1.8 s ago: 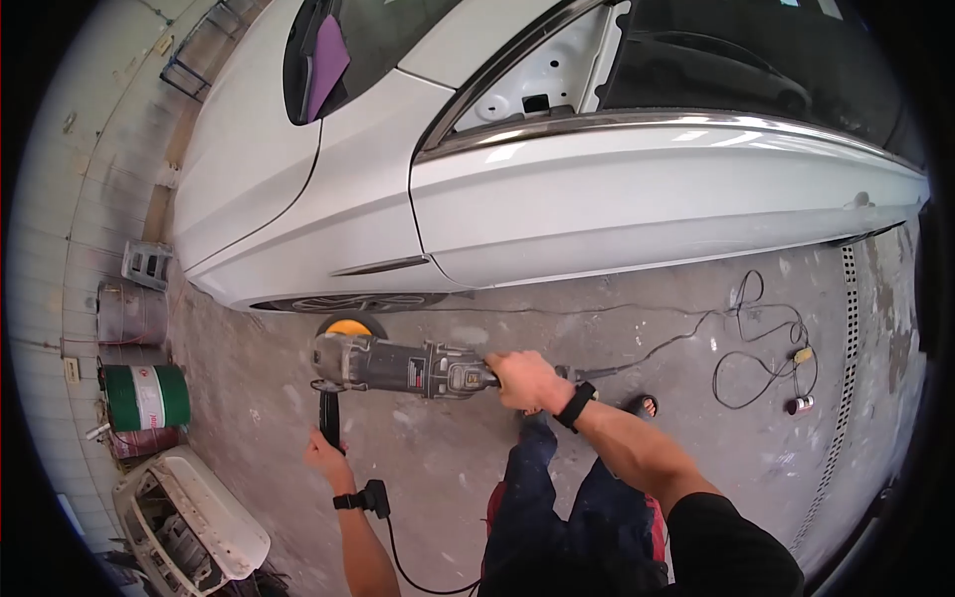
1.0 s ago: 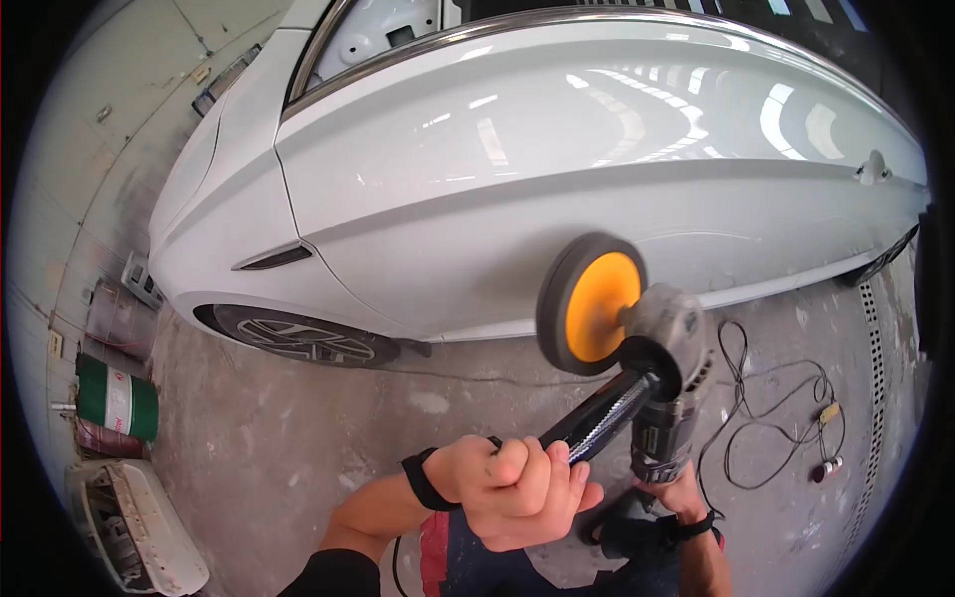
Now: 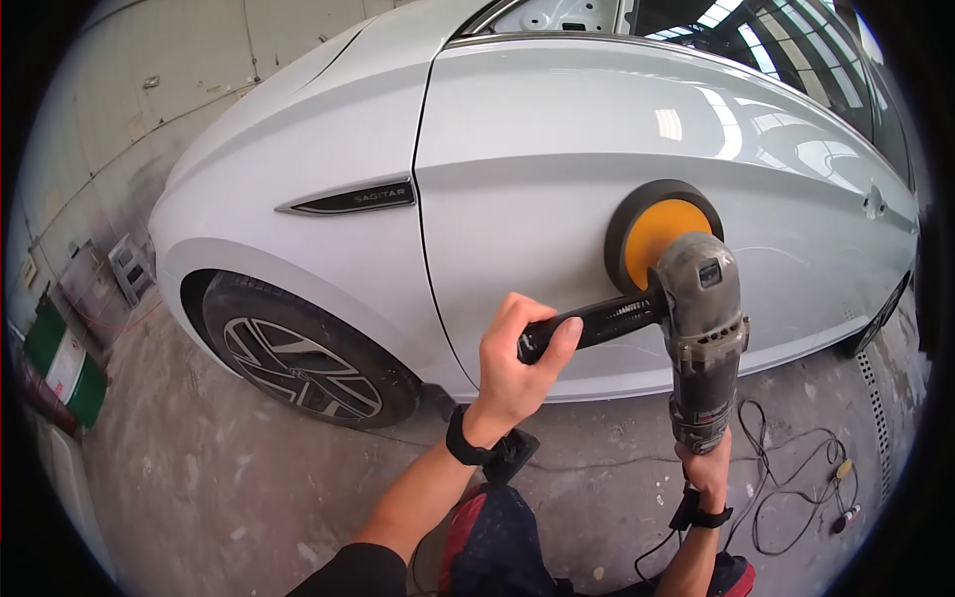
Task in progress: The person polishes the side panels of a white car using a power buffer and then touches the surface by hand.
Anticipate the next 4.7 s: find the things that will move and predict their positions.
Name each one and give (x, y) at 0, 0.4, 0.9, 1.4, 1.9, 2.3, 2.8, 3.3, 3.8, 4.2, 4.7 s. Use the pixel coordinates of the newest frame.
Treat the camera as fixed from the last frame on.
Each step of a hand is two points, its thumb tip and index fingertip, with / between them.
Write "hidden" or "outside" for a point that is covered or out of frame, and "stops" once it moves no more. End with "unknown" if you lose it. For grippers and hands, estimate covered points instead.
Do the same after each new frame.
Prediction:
grey power buffer with orange pad: (698, 313) (532, 326) (414, 380) (544, 392) (571, 316) (768, 309) (509, 314) (755, 300) (822, 296) (678, 299) (653, 309)
left hand: (573, 324)/(554, 321) (359, 343)/(376, 366) (321, 406)/(340, 408) (406, 398)/(421, 404) (398, 317)/(410, 336) (715, 240)/(710, 254) (344, 349)/(357, 350) (658, 277)/(651, 303) (803, 211)/(792, 223) (533, 284)/(529, 307) (496, 355)/(498, 356)
right hand: (682, 443)/(691, 416) (598, 439)/(613, 402) (542, 437)/(540, 394) (597, 459)/(612, 424) (635, 434)/(649, 392) (693, 447)/(700, 436) (618, 427)/(629, 385) (738, 438)/(751, 394) (739, 434)/(746, 418) (676, 434)/(690, 387) (736, 408)/(738, 367)

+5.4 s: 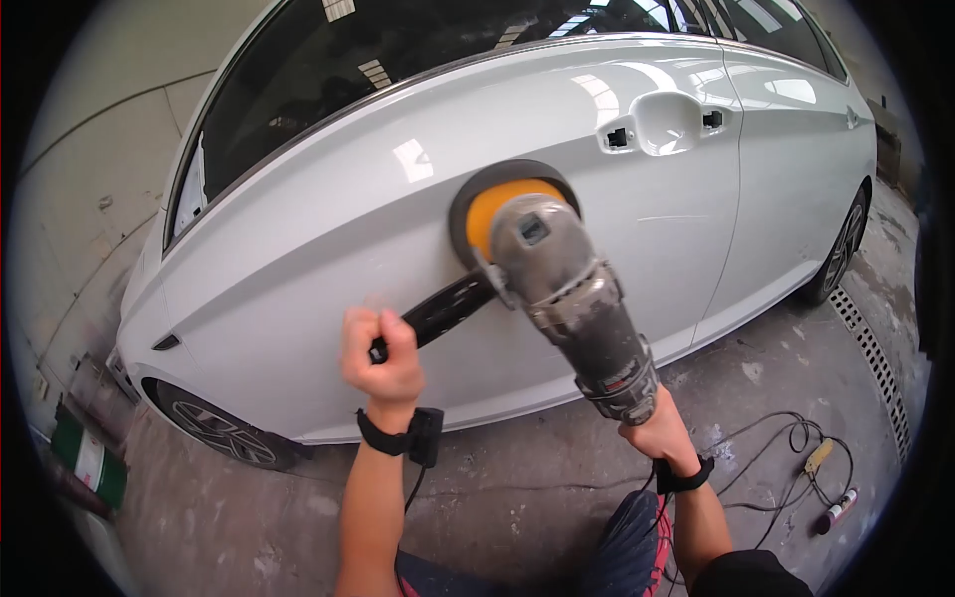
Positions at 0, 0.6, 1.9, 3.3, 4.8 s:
grey power buffer with orange pad: (564, 287) (632, 269) (787, 219) (722, 292) (273, 388)
left hand: (382, 311)/(386, 333) (478, 311)/(482, 334) (737, 211)/(728, 228) (652, 296)/(645, 309) (231, 420)/(245, 422)
right hand: (626, 415)/(625, 371) (700, 393)/(698, 338) (801, 356)/(798, 337) (723, 398)/(725, 363) (358, 445)/(349, 421)

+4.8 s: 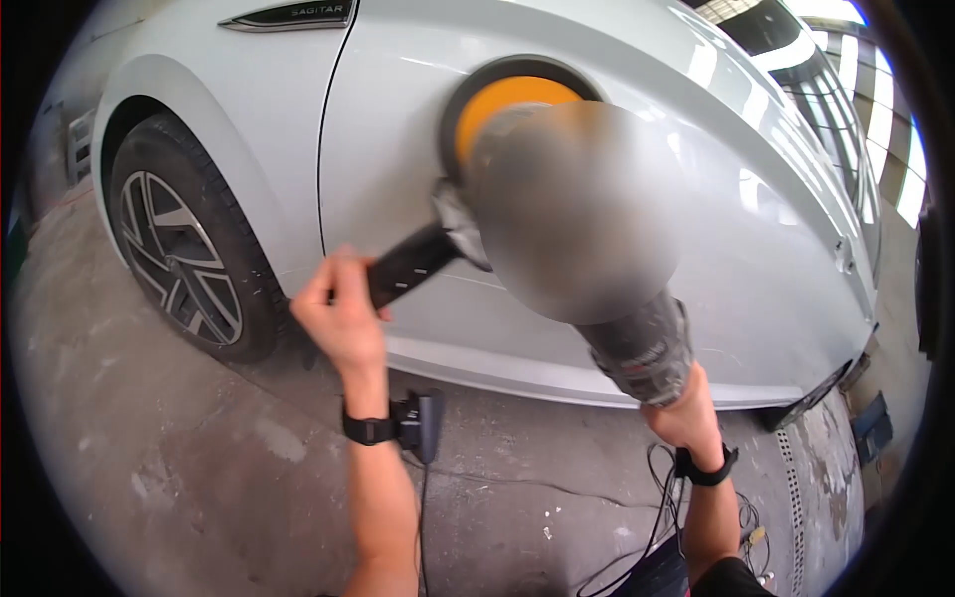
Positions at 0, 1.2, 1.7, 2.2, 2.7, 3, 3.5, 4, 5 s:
grey power buffer with orange pad: (582, 239) (660, 366) (350, 328) (641, 382) (512, 395) (401, 368) (641, 393) (428, 369) (629, 360)
left hand: (340, 244)/(369, 268) (669, 362)/(617, 384) (243, 317)/(279, 325) (592, 376)/(585, 393) (442, 390)/(448, 396) (308, 355)/(333, 364) (595, 387)/(593, 402) (333, 360)/(358, 372) (563, 346)/(556, 371)
right hand: (650, 390)/(649, 352) (608, 449)/(618, 423) (481, 401)/(487, 359) (644, 451)/(641, 436) (576, 442)/(583, 409) (520, 424)/(520, 384) (641, 455)/(639, 441) (526, 428)/(531, 391) (604, 458)/(604, 445)

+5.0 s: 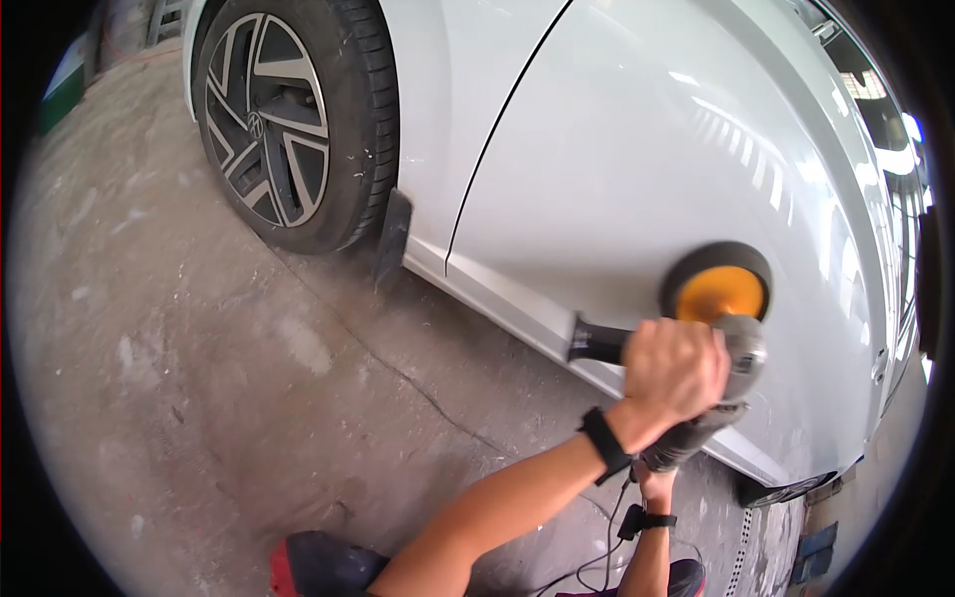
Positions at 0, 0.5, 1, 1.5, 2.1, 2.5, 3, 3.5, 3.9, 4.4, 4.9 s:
grey power buffer with orange pad: (719, 373) (471, 334) (616, 431) (574, 408) (576, 374) (669, 424) (508, 299) (756, 344) (671, 268) (731, 257) (752, 236)
left hand: (717, 331)/(697, 354) (391, 315)/(410, 321) (603, 410)/(583, 426) (554, 382)/(538, 398) (527, 344)/(531, 351) (673, 396)/(660, 410) (418, 249)/(440, 267) (765, 282)/(736, 314) (614, 187)/(597, 221) (717, 128)/(676, 177) (706, 117)/(680, 166)
right hand: (639, 465)/(642, 453) (591, 414)/(593, 375) (635, 502)/(641, 476) (599, 480)/(604, 453) (615, 455)/(637, 421) (634, 475)/(652, 457) (576, 399)/(602, 359) (653, 464)/(659, 450) (627, 416)/(633, 395) (644, 441)/(650, 428) (654, 425)/(661, 410)

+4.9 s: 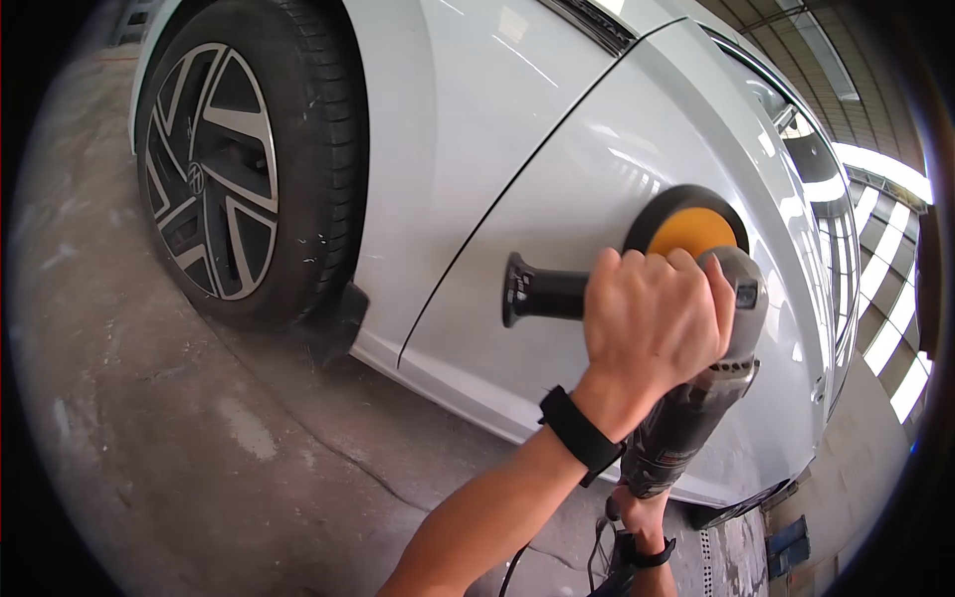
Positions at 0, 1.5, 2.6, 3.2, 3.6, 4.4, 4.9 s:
grey power buffer with orange pad: (713, 336) (727, 287) (747, 346) (697, 374) (791, 433) (799, 411) (745, 329)
left hand: (707, 262)/(675, 304) (630, 278)/(576, 220) (685, 343)/(650, 300) (632, 385)/(594, 343) (789, 420)/(800, 388) (813, 375)/(823, 342) (727, 293)/(733, 225)
right hand: (618, 491)/(623, 477) (675, 491)/(676, 458) (686, 506)/(691, 472) (680, 515)/(691, 473) (726, 512)/(738, 495) (723, 517)/(733, 492) (715, 484)/(727, 444)

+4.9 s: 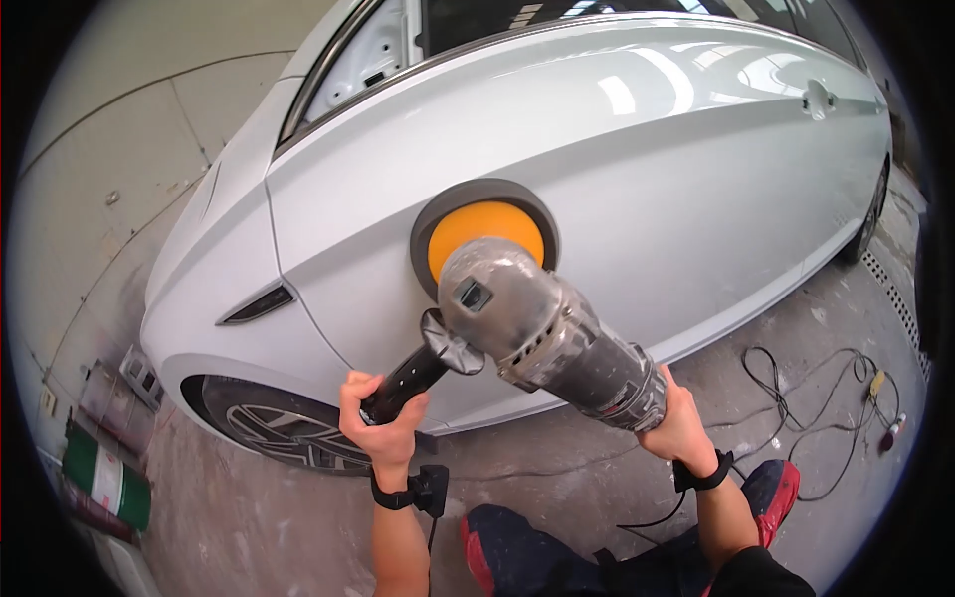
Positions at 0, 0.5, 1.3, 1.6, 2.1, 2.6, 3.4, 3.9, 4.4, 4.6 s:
grey power buffer with orange pad: (530, 321) (403, 363) (787, 219) (788, 211) (806, 194) (790, 196) (848, 185) (825, 205) (869, 173) (858, 178)
left hand: (426, 392)/(379, 385) (340, 427)/(330, 433) (760, 253)/(737, 246) (768, 240)/(746, 233) (794, 228)/(781, 233) (770, 237)/(758, 243) (847, 192)/(837, 192) (818, 238)/(809, 248) (868, 178)/(859, 181) (857, 185)/(850, 191)
right hand: (639, 418)/(639, 372) (600, 415)/(585, 370) (815, 332)/(811, 301) (816, 306)/(813, 272) (844, 282)/(836, 250) (830, 279)/(822, 250) (866, 285)/(858, 254) (863, 273)/(852, 246) (886, 270)/(877, 254) (876, 266)/(868, 243)

